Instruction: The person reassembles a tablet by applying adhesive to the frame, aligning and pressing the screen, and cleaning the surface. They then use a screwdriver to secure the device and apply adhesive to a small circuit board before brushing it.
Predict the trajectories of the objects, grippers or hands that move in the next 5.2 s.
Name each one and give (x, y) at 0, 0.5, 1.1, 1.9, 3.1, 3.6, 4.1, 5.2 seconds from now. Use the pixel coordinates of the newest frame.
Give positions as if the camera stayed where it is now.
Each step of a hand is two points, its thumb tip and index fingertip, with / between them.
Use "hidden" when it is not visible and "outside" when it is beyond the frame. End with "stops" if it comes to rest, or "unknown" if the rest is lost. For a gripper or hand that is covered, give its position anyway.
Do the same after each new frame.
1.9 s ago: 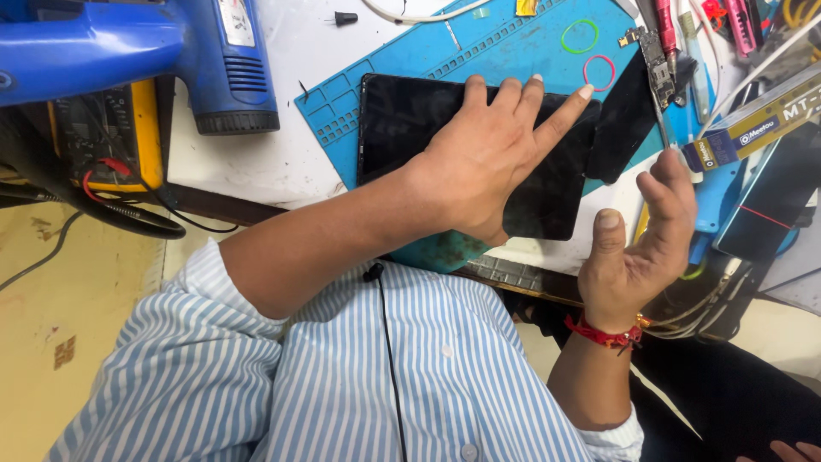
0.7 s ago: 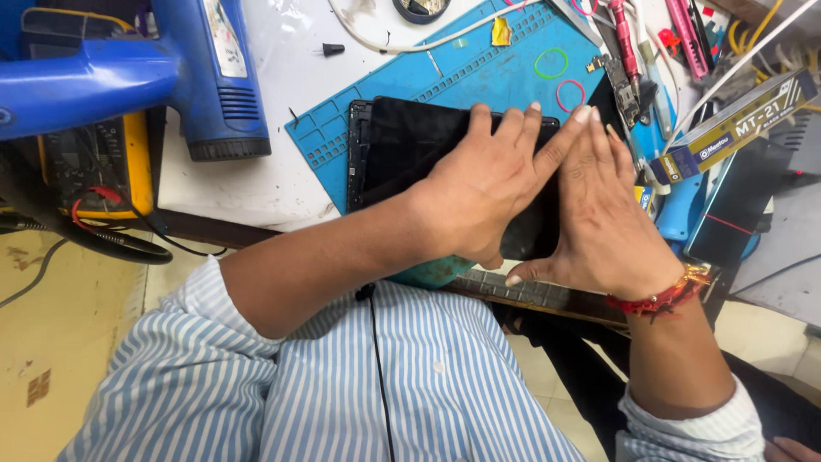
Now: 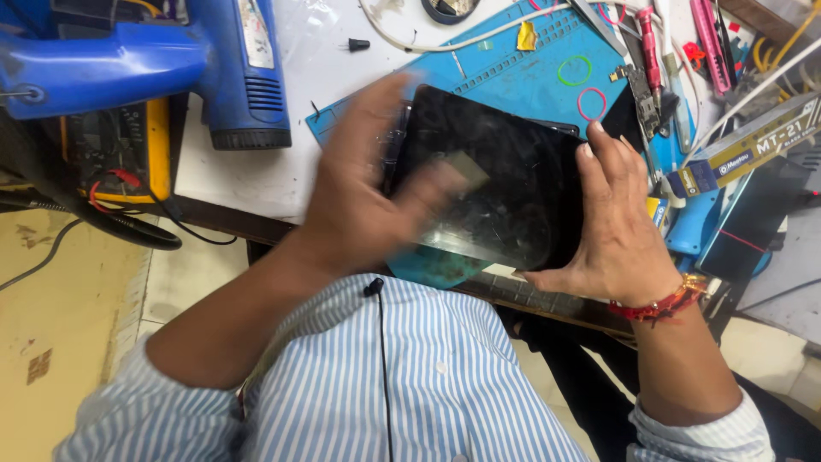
black tablet with glass screen: (488, 180) (483, 184) (473, 182) (465, 176) (459, 170) (464, 173) (467, 175) (473, 175)
left hand: (456, 194)/(422, 84) (411, 175)/(421, 153) (395, 161)/(402, 156) (382, 162)/(388, 152) (400, 230)/(379, 170) (398, 227)/(379, 170) (398, 224)/(380, 170) (476, 279)/(473, 168)
right hand: (523, 277)/(583, 143) (528, 275)/(572, 156) (522, 268)/(546, 150) (520, 262)/(532, 141) (509, 258)/(513, 143) (514, 265)/(513, 146) (509, 263)/(515, 148) (488, 214)/(524, 153)

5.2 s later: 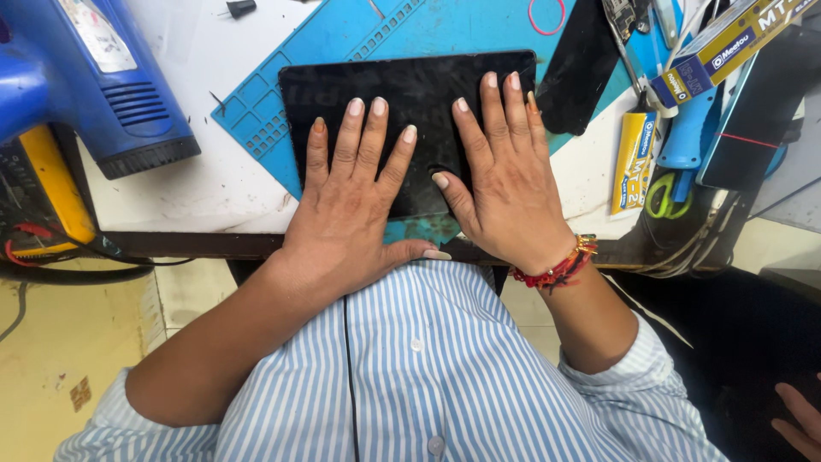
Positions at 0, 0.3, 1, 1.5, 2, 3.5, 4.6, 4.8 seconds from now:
black tablet with glass screen: (410, 136) (414, 138) (412, 139) (413, 144) (413, 138) (418, 145) (403, 124) (398, 106)
left hand: (437, 249)/(409, 127) (435, 249)/(412, 129) (438, 243)/(415, 126) (447, 239)/(414, 126) (432, 234)/(404, 167) (383, 245)/(393, 218) (345, 195)/(357, 192) (356, 143)/(355, 167)
right hand: (437, 176)/(463, 98) (432, 156)/(501, 62) (432, 159)/(496, 72) (439, 137)/(467, 52) (432, 132)/(448, 43) (460, 83)/(469, 59) (470, 71)/(485, 72) (469, 68)/(486, 69)

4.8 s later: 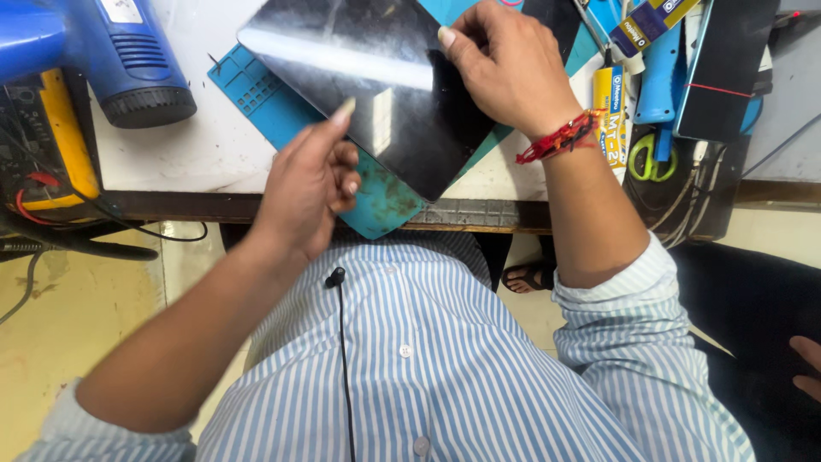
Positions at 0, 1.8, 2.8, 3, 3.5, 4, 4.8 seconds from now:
black tablet with glass screen: (382, 80) (363, 79) (359, 79) (356, 75) (362, 78) stops
small grey cleaning rag: hidden hidden (482, 13) (482, 56) (493, 130) (492, 131) (488, 59)
left hand: (341, 113)/(343, 139) (478, 141)/(466, 27) (476, 145)/(467, 24) (475, 145)/(466, 26) (459, 140)/(471, 25) (444, 153)/(472, 26) (443, 151)/(472, 21)
right hand: (447, 36)/(464, 38) outside (487, 37)/(488, 7) (487, 71)/(486, 38) (488, 150)/(490, 128) (495, 130)/(503, 123) (500, 41)/(509, 48)

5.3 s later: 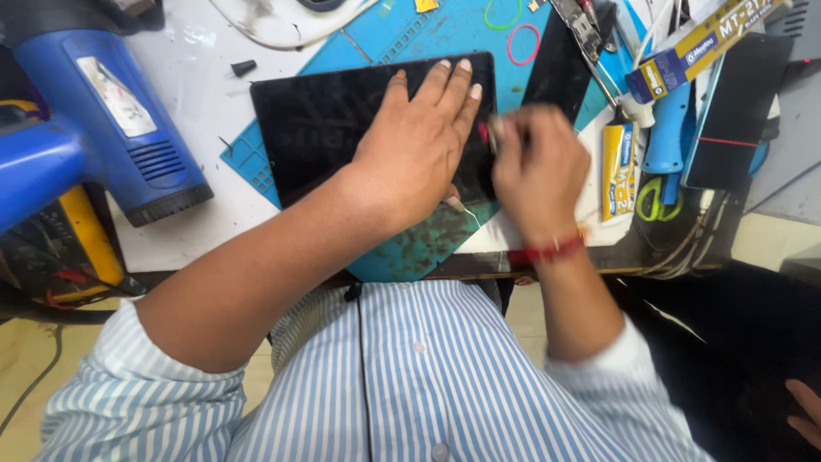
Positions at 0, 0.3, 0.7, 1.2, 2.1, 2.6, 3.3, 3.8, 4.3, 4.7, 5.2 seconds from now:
black tablet with glass screen: (376, 141) (379, 138) (380, 139) (377, 136) (397, 153) (394, 152) (389, 151) (394, 148) (403, 143) (397, 148) (393, 143)
small grey cleaning rag: (493, 132) (500, 104) (487, 42) (499, 139) (463, 199) (347, 217) (532, 167) (490, 55) (497, 51) (495, 49) (486, 42)
left hand: (453, 196)/(474, 80) (457, 199)/(479, 82) (456, 196)/(475, 82) (454, 195)/(476, 82) (423, 167)/(451, 110) unknown
right hand: (505, 121)/(510, 125) (504, 111)/(520, 123) (498, 34)/(513, 42) (512, 134)/(511, 134) (465, 218)/(466, 211) (358, 240)/(343, 230) (535, 174)/(536, 173) (493, 56)/(500, 49) (494, 62)/(502, 52) (492, 61)/(500, 49) (483, 50)/(486, 47)

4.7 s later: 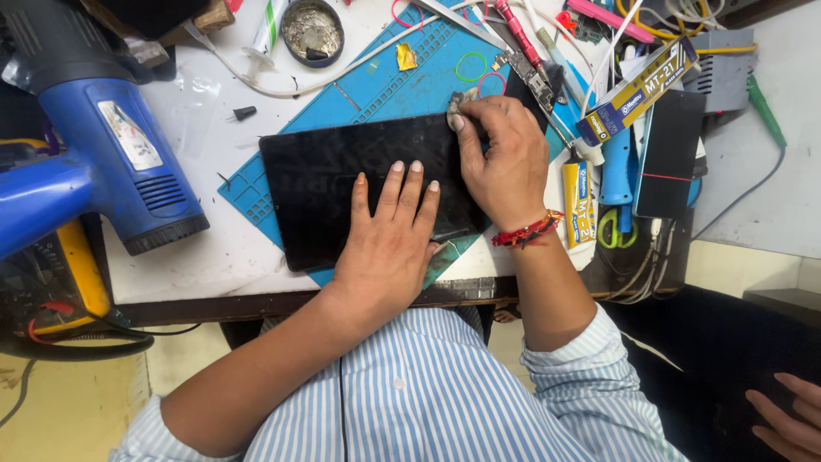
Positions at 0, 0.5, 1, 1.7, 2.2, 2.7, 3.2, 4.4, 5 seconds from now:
black tablet with glass screen: (375, 190) (371, 186) (379, 184) (377, 193) (371, 192) (364, 199) (380, 207) (377, 195) (385, 202)
small grey cleaning rag: (459, 108) (451, 102) (314, 124) (252, 151) hidden hidden hidden hidden hidden
left hand: (439, 245)/(433, 182) (441, 245)/(432, 181) (426, 250)/(431, 209) (430, 239)/(429, 187) (435, 250)/(436, 192) (370, 282)/(365, 246) (356, 286)/(363, 260) (378, 186)/(363, 183) (368, 244)/(377, 203)
right hand: (457, 117)/(463, 108) (449, 108)/(451, 105) (311, 124)/(321, 124) (270, 166)/(260, 164) (305, 220)/(296, 212) (386, 196)/(390, 120) (404, 201)/(422, 144) (482, 228)/(478, 210) (817, 130)/(775, 118)

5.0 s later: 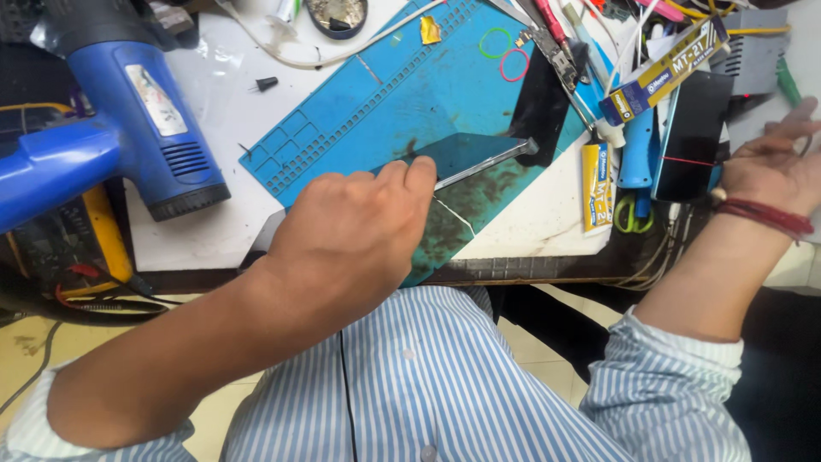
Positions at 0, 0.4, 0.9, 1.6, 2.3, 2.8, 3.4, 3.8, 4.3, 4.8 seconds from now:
black tablet with glass screen: (417, 173) (413, 175) (395, 196) (387, 199) (388, 200) (389, 193) (409, 180) stops
green soldering iron: (788, 85) (788, 85) (718, 202) (574, 274) (573, 277) (565, 278) (551, 260) (550, 259) (547, 259) (563, 154)
left hand: (399, 215)/(408, 175) (417, 203)/(449, 143) (446, 226)/(484, 176) (447, 237)/(479, 194) (447, 237)/(480, 192) (441, 227)/(480, 178) (423, 212)/(477, 158) (419, 212)/(475, 158) (421, 212)/(477, 157) (431, 211)/(485, 156)
right hand: outside/(788, 113) outside/(808, 109) (717, 276)/(708, 253) (561, 269)/(576, 262) (559, 270)/(578, 264) (544, 265)/(563, 261) (527, 254)/(549, 245) (527, 253)/(549, 244) (523, 255)/(546, 248) (549, 161)/(559, 136)

